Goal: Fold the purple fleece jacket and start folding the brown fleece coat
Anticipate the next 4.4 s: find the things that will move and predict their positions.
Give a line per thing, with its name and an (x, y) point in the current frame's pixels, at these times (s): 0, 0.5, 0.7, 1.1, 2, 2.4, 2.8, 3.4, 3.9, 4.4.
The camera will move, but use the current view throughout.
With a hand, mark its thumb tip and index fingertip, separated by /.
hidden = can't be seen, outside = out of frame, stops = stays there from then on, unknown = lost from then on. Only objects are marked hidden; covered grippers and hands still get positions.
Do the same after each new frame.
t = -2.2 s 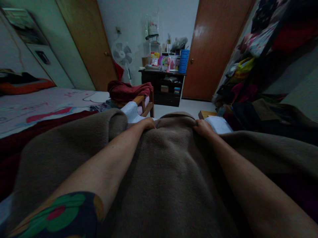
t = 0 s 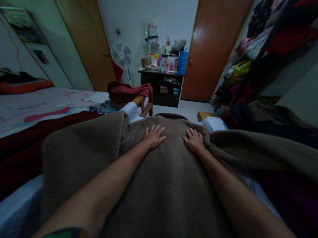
brown fleece coat: (171, 175) (166, 174) (167, 173) (166, 180) (162, 207) (158, 229) (163, 208) (167, 228) (162, 221) outside
left hand: (166, 137)/(165, 129) (151, 134)/(144, 129) (152, 140)/(149, 133) (149, 157)/(147, 148) unknown
right hand: (184, 136)/(187, 130) (188, 135)/(194, 132) (180, 142)/(183, 135) (187, 156)/(193, 147) (188, 204)/(193, 184) (188, 204)/(193, 184) (190, 213)/(193, 190) outside/(225, 221) (277, 226)/(255, 200) outside

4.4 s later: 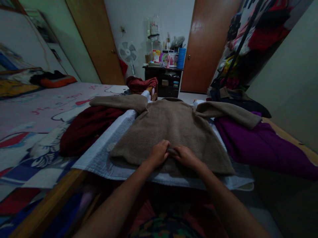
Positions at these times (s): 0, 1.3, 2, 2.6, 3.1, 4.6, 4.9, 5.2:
left hand: (168, 153)/(171, 149) (176, 177)/(175, 171) (152, 166)/(159, 160) (126, 161)/(133, 150) (119, 155)/(126, 150) (177, 169)/(179, 167) (178, 167)/(179, 167) (178, 175)/(182, 165)
right hand: (175, 155)/(173, 151) (178, 164)/(177, 162) (179, 167)/(180, 170) (176, 162)/(174, 156) (178, 164)/(175, 158) (222, 147)/(220, 147) (216, 146)/(217, 147) (222, 142)/(221, 142)

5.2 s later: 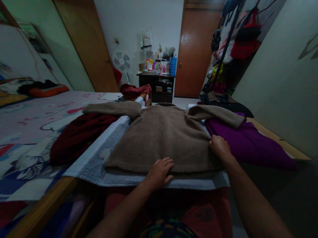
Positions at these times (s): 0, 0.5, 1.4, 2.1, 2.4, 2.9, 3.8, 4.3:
brown fleece coat: (163, 135) (164, 135) (165, 136) (165, 136) (164, 136) (165, 139) (165, 143) (165, 143)
left hand: (172, 177)/(175, 166) (172, 172)/(175, 169) (166, 171)/(168, 164) (166, 161)/(168, 161) (173, 160)/(173, 149) (172, 161)/(168, 147) (164, 136)/(162, 130) (152, 128)/(146, 124)
right hand: (212, 142)/(211, 142) (201, 135)/(202, 133) (170, 147)/(170, 141) (173, 166)/(173, 155) (178, 155)/(175, 149) (166, 135)/(166, 131) (167, 130)/(169, 126) unknown

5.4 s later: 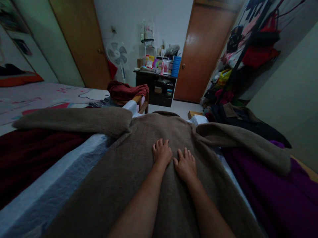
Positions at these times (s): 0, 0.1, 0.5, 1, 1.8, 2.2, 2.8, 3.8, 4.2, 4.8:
right hand: (175, 159)/(180, 150) (177, 159)/(183, 150) (175, 151)/(176, 144) (174, 136)/(175, 131) (179, 123)/(183, 124) (185, 124)/(188, 123) (180, 120)/(179, 119) (179, 135)/(182, 130) (173, 139)/(175, 134) (173, 140)/(173, 135)

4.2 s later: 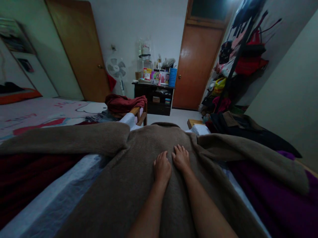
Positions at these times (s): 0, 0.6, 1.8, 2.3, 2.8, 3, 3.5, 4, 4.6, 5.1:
left hand: (165, 159)/(167, 152) (168, 161)/(168, 152) (160, 134)/(157, 129) (146, 130)/(145, 127) unknown
right hand: (173, 152)/(175, 146) (173, 154)/(173, 148) (164, 159)/(161, 150) (163, 158)/(161, 150) unknown

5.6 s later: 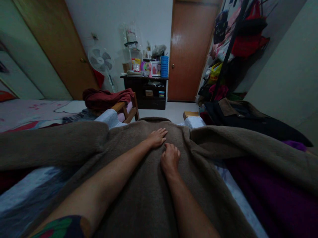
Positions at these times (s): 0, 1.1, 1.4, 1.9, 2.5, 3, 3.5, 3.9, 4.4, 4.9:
left hand: (165, 137)/(167, 130) (161, 129)/(156, 124) (156, 131)/(152, 126) (136, 138)/(132, 132) (132, 162)/(127, 151) (151, 208)/(147, 182) (139, 220)/(143, 194) outside/(149, 209) outside outside
right hand: (167, 151)/(164, 145) (165, 153)/(163, 148) (165, 153)/(163, 149) (165, 153)/(164, 148) (149, 157)/(154, 146) (148, 164)/(148, 152) (146, 205)/(150, 181) outside/(158, 207) outside outside

